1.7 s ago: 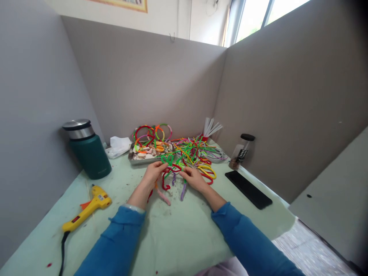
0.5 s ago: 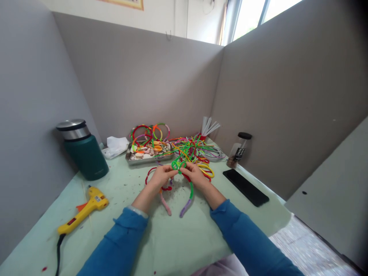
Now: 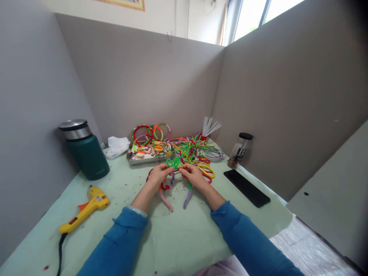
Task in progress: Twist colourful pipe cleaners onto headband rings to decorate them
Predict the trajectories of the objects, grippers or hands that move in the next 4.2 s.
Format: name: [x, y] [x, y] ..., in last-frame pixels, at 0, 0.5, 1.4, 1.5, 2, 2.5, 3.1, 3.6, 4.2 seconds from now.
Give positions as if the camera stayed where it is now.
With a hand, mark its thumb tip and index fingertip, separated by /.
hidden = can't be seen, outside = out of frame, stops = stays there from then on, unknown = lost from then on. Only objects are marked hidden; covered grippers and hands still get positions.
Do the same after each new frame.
multicolour headband with green bow: [175, 171] [175, 164] [177, 157] [177, 156] [179, 151] [154, 132] [143, 140] [141, 130] [144, 132]
left hand: [175, 167]/[172, 170] [169, 162]/[170, 167] [173, 173]/[170, 171] [173, 173]/[170, 171] [171, 173]/[169, 169] [174, 180]/[175, 179] [172, 177]/[175, 178] stops
right hand: [180, 170]/[181, 171] [184, 165]/[185, 168] [187, 165]/[189, 167] [186, 166]/[188, 167] [190, 160]/[190, 160] [163, 140]/[163, 141] [152, 141]/[155, 141] [150, 131]/[151, 132] [155, 134]/[154, 135]

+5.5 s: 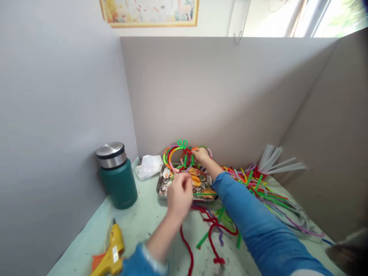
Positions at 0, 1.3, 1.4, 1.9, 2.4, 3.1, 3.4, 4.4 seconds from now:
red wrapped headband: [181, 157] [195, 155] [192, 159] stops
long red pipe cleaner: [183, 236] [183, 236] [183, 236] [183, 236] [183, 236] [189, 227] [189, 225] hidden
bent red pipe cleaner: [213, 228] [213, 228] [213, 228] [213, 228] [213, 228] [211, 239] [212, 243] [227, 230]
left hand: [188, 180]/[191, 178] [170, 153]/[169, 152] [170, 154]/[168, 152] [171, 156]/[169, 151] [192, 177]/[194, 176] [209, 247]/[208, 241] [209, 246]/[207, 239] unknown
right hand: [192, 151]/[191, 156] [207, 151]/[208, 154] [204, 154]/[205, 158] [206, 158]/[205, 159] [214, 165]/[211, 164] [218, 242]/[212, 233] [220, 244]/[213, 238] [232, 233]/[229, 219]

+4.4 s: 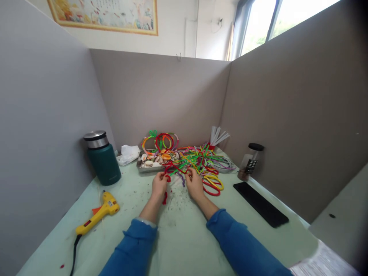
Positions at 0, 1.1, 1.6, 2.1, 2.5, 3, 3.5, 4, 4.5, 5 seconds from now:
bundle of grey headband rings: [221, 164] [221, 164] [221, 164] [221, 164] [220, 162] [219, 149] [203, 152] [175, 169] [184, 174] [178, 174]
long red pipe cleaner: hidden [168, 179] [166, 176] [166, 175] [165, 175] [164, 175] [158, 179] stops
right hand: [187, 175]/[186, 170] [181, 179]/[178, 178] [179, 180]/[177, 178] [217, 168]/[216, 166] [221, 169]/[221, 169] [222, 140]/[223, 142] [202, 148]/[202, 151] [178, 187]/[180, 184] [187, 174]/[190, 181] [185, 177]/[183, 176]

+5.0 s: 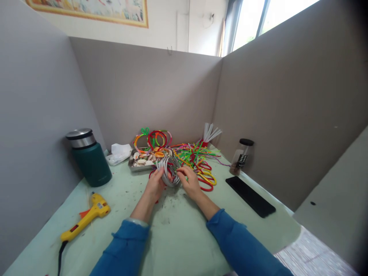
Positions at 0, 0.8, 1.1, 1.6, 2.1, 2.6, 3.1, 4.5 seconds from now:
bundle of grey headband rings: [170, 172] [163, 174] [162, 175] [159, 173] [165, 175] stops
left hand: [166, 167]/[168, 171] [151, 163]/[161, 167] [152, 162]/[165, 166] [163, 167]/[166, 170] [167, 169]/[170, 171] [169, 172]/[171, 168] stops
right hand: [178, 174]/[176, 173] [175, 183]/[172, 185] [169, 181]/[167, 182] [165, 185]/[167, 181] [178, 171]/[178, 177] [175, 175]/[177, 177] [174, 178]/[178, 181] [171, 180]/[176, 182]

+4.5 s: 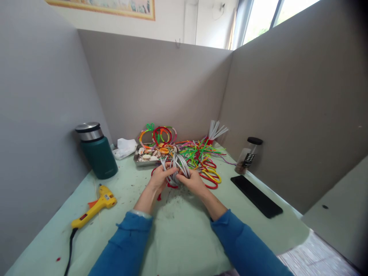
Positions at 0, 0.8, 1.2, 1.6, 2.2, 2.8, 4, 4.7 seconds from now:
bundle of grey headband rings: [177, 169] [176, 168] [176, 169] [176, 169] [177, 169] [178, 167] [183, 167] [195, 160]
left hand: [178, 169]/[177, 166] [176, 168]/[174, 164] [177, 169]/[176, 165] [177, 169]/[176, 166] [176, 167]/[175, 166] [179, 168]/[180, 169] [175, 164]/[176, 167] [162, 156]/[163, 165]
right hand: [177, 176]/[181, 179] [182, 172]/[181, 173] [177, 174]/[179, 174] [177, 174]/[180, 178] [180, 173]/[180, 175] [176, 174]/[174, 173] [180, 170]/[179, 168] [193, 161]/[190, 166]

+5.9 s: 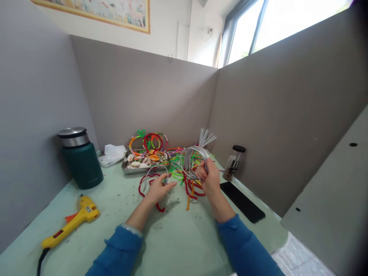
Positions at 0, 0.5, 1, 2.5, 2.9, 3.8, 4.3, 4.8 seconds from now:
bundle of grey headband rings: [197, 163] [203, 153] [203, 163] [211, 165] stops
single grey headband ring: [157, 173] [151, 177] [151, 177] hidden [171, 173] [166, 173] [166, 168] [178, 196]
bent red pipe cleaner: [189, 189] [160, 176] [168, 183] [172, 169] [184, 188] [169, 185] [167, 182] [170, 184]
orange pipe cleaner: [189, 201] [172, 196] [172, 212] [174, 197] [172, 196] [168, 195] stops
left hand: [175, 183]/[173, 177] [167, 178]/[166, 182] [168, 190]/[168, 194] [166, 176]/[167, 173] [176, 187]/[178, 186] [162, 172]/[164, 166] [158, 169]/[161, 168] [166, 178]/[167, 180]
right hand: [209, 158]/[202, 166] [219, 149]/[211, 157] [199, 166]/[202, 170] [182, 173]/[181, 171] [177, 176]/[178, 180] [175, 181]/[172, 183] [174, 186]/[170, 183] [193, 178]/[194, 178]

